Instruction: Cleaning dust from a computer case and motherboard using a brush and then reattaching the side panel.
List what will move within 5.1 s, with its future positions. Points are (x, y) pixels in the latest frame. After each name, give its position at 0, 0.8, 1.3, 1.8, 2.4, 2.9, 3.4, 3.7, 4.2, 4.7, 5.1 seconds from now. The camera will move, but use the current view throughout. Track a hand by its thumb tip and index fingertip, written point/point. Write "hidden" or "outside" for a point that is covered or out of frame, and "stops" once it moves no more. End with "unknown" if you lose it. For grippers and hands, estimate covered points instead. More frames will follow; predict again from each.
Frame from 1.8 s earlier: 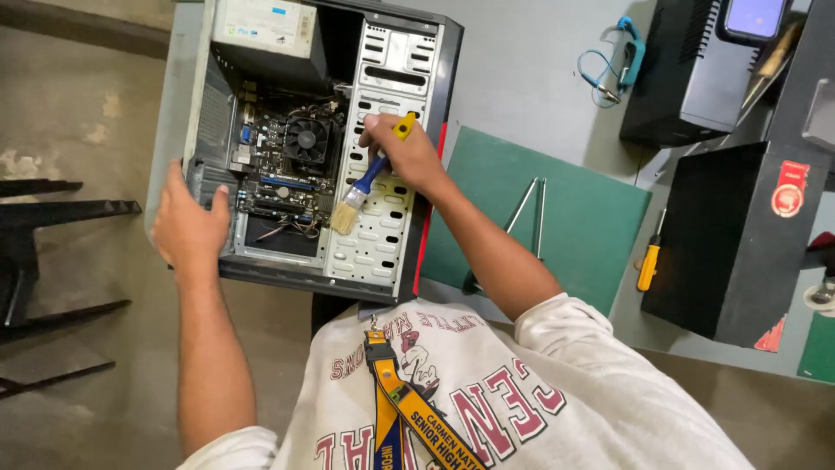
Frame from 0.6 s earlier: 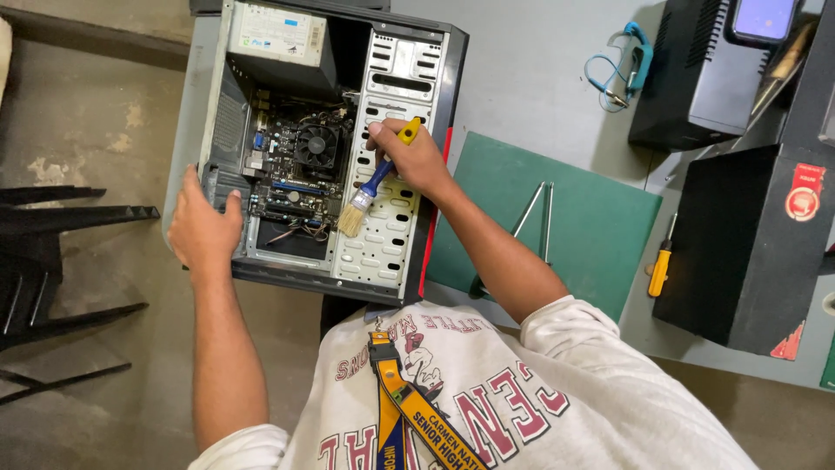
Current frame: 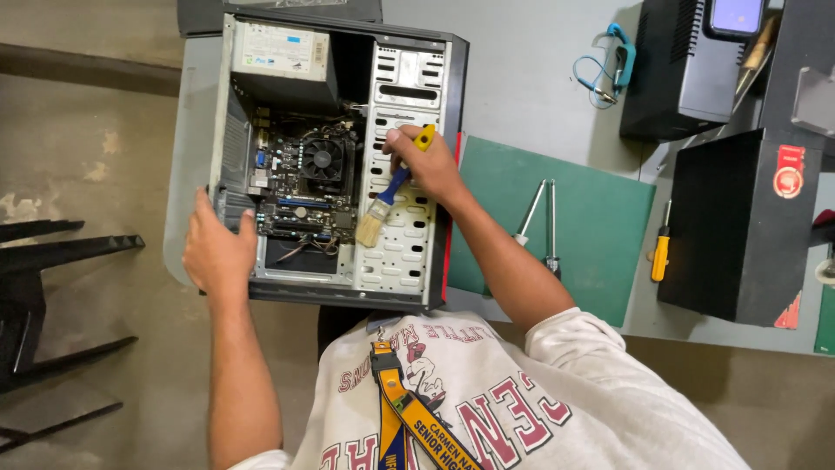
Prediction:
black computer case: (339, 163) (348, 179) (338, 201) (311, 159) (340, 126) (388, 117) (287, 161) (267, 177) (324, 251) (301, 314) (281, 310)
blue and yellow paintbrush: (394, 187) (501, 213) (472, 237) (475, 199) (476, 265) (476, 254) (393, 287) (295, 288) (446, 300) (520, 428) (331, 426)
left hand: (248, 215)/(199, 192) (265, 127)/(238, 104) (251, 130)/(252, 100) (188, 109)/(169, 45) (175, 200)/(107, 165) (72, 286)/outside (66, 60)/(82, 19) (68, 179)/(70, 145) (192, 347)/(200, 296) (220, 367)/(282, 292) (188, 361)/(252, 288)
right hand: (387, 132)/(383, 151) (520, 145)/(507, 157) (401, 186)/(454, 193) (435, 169)/(469, 178) (460, 228)/(486, 196) (460, 217)/(485, 200) (381, 266)/(387, 247) (259, 276)/(273, 262) (415, 280)/(445, 261) outside/(549, 429) outside/(343, 437)

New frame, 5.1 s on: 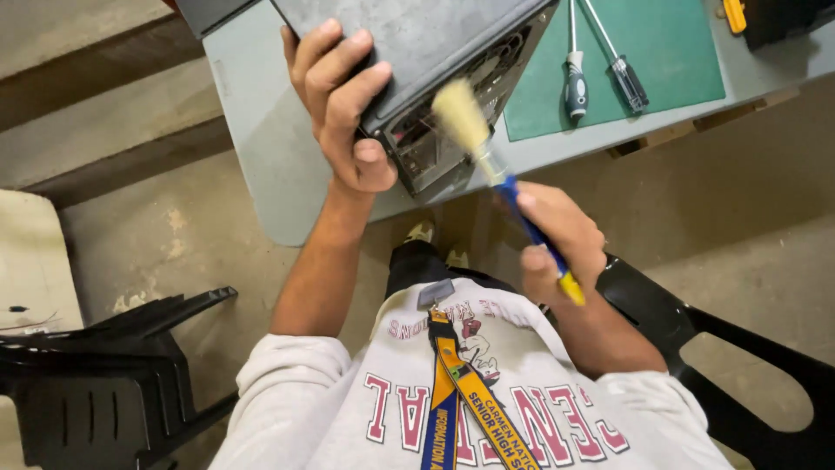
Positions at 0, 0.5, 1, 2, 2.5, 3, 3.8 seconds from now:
black computer case: (424, 68) (424, 73) (416, 55) (427, 76) (421, 78) (430, 102) (442, 109)
blue and yellow paintbrush: (509, 191) (454, 227) (544, 150) (565, 146) (469, 211) (515, 161) (464, 194)
left hand: (362, 154)/(388, 72) (353, 180)/(375, 85) (357, 164)/(375, 79) (373, 151)/(380, 80) (360, 146)/(368, 77) (363, 127)/(365, 64) (383, 124)/(382, 61)
right hand: (535, 259)/(523, 202) (461, 241)/(448, 234) (560, 177)/(549, 188) (567, 173)/(566, 149) (481, 213)/(465, 207) (529, 176)/(520, 162) (454, 214)/(455, 202)

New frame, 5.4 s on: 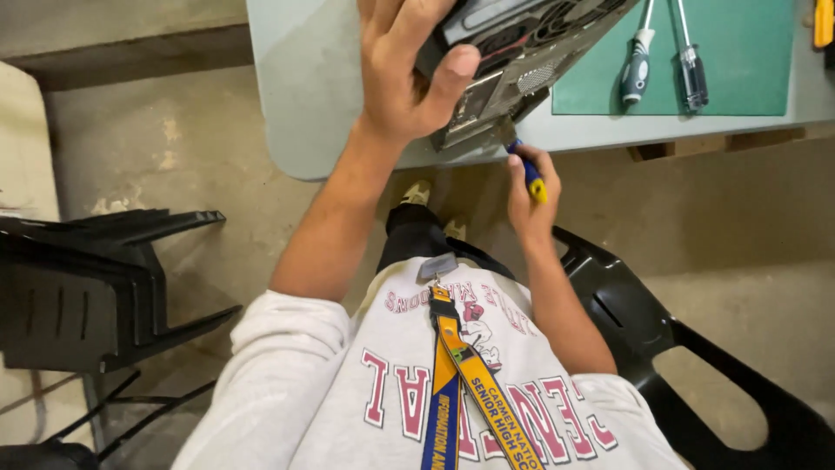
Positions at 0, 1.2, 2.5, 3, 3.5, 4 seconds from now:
black computer case: (515, 52) outside outside outside outside outside
blue and yellow paintbrush: (522, 157) (516, 187) (555, 177) (626, 160) (596, 157) (686, 28)
left hand: (466, 63)/outside (431, 70)/outside (422, 53)/outside (422, 70)/outside (413, 71)/outside (435, 78)/outside
right hand: (509, 159)/(507, 151) (527, 203)/(519, 182) (589, 167)/(580, 147) (611, 185)/(620, 150) (588, 159)/(578, 132) (687, 27)/(684, 5)

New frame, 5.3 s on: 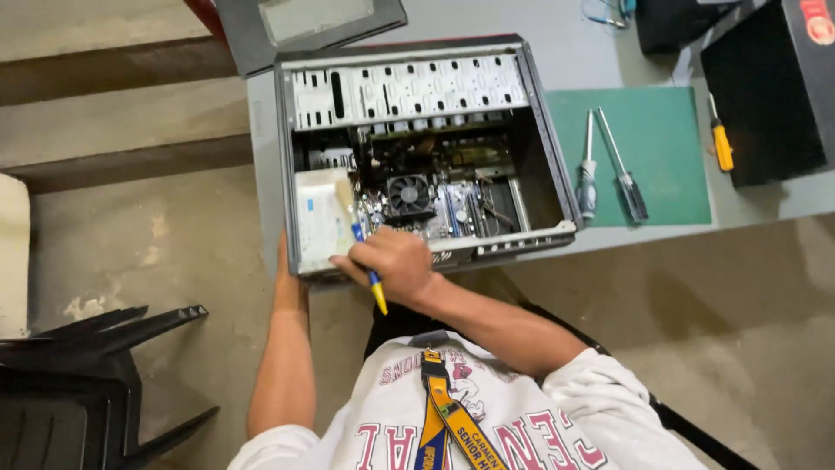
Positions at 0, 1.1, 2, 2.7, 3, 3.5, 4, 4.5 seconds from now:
black computer case: (424, 157) (436, 184) stops
blue and yellow paintbrush: (361, 243) (593, 164) (567, 156) (567, 156) (567, 156) (567, 156) hidden hidden
black windowed side panel: (311, 23) (311, 23) outside (408, 61) (455, 169) (549, 211) (461, 206) (441, 213)
left hand: (313, 188)/(321, 183) (259, 104)/(252, 106) outside/(220, 4) (186, 74)/(179, 120) (244, 172)/(237, 131) outside/(5, 158) (317, 116)/(306, 143) (311, 145)/(313, 140)
right hand: (338, 255)/(366, 263) (578, 176)/(576, 164) (584, 233)/(602, 212) (691, 147)/(687, 113) (665, 216)/(698, 197) outside (619, 177)/(614, 181) (580, 183)/(583, 170)

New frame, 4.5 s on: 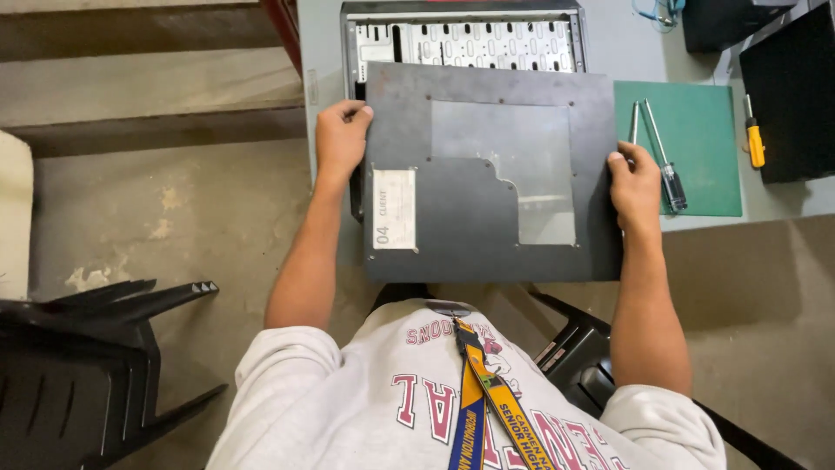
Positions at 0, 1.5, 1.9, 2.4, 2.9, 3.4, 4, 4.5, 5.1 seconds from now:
black windowed side panel: (491, 174) (522, 153) (570, 120) (579, 113) (588, 138) (618, 168) (615, 130) (562, 96) (601, 190)
left hand: (366, 108)/(367, 104) outside (436, 71)/(477, 77) (448, 121)/(444, 88) (419, 136)/(426, 95) (468, 160)/(501, 142) (506, 201)/(513, 171) (541, 237)/(521, 197) (465, 147)/(467, 136)
right hand: (615, 152)/(618, 140) (705, 138)/(695, 156) (695, 156)/(684, 164) (738, 162)/(716, 167) (766, 159)/(753, 158) (772, 165)/(767, 175) (818, 236)/(768, 212) (659, 118)/(622, 113) (715, 185)/(715, 171)

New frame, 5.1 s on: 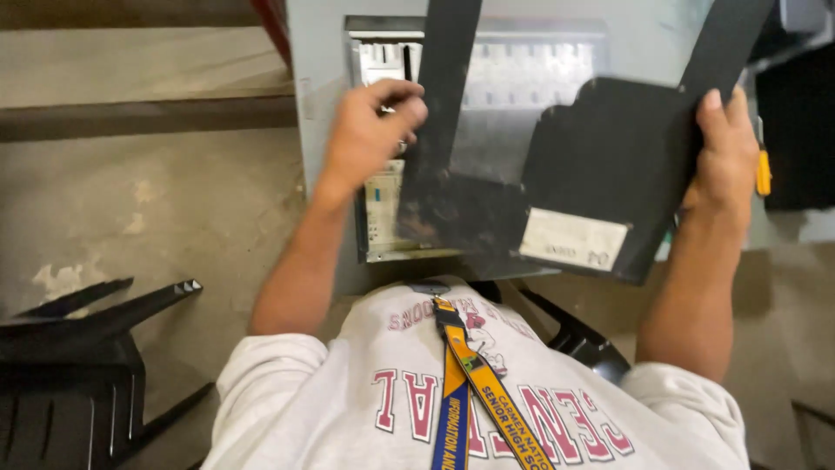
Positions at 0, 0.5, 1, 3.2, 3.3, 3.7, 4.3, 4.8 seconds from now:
black windowed side panel: (581, 124) (505, 143) (664, 142) (457, 122) (454, 130) (446, 126) (445, 133) (452, 124)
left hand: (416, 103)/(417, 89) (370, 114)/(354, 91) (375, 131)/(359, 111) unknown
right hand: (707, 95)/(706, 79) (610, 124)/(607, 108) (755, 182)/(743, 166) (488, 217)/(493, 223) (485, 220)/(481, 235) (611, 166)/(623, 157) (505, 237)/(510, 184) (512, 225)/(519, 178)

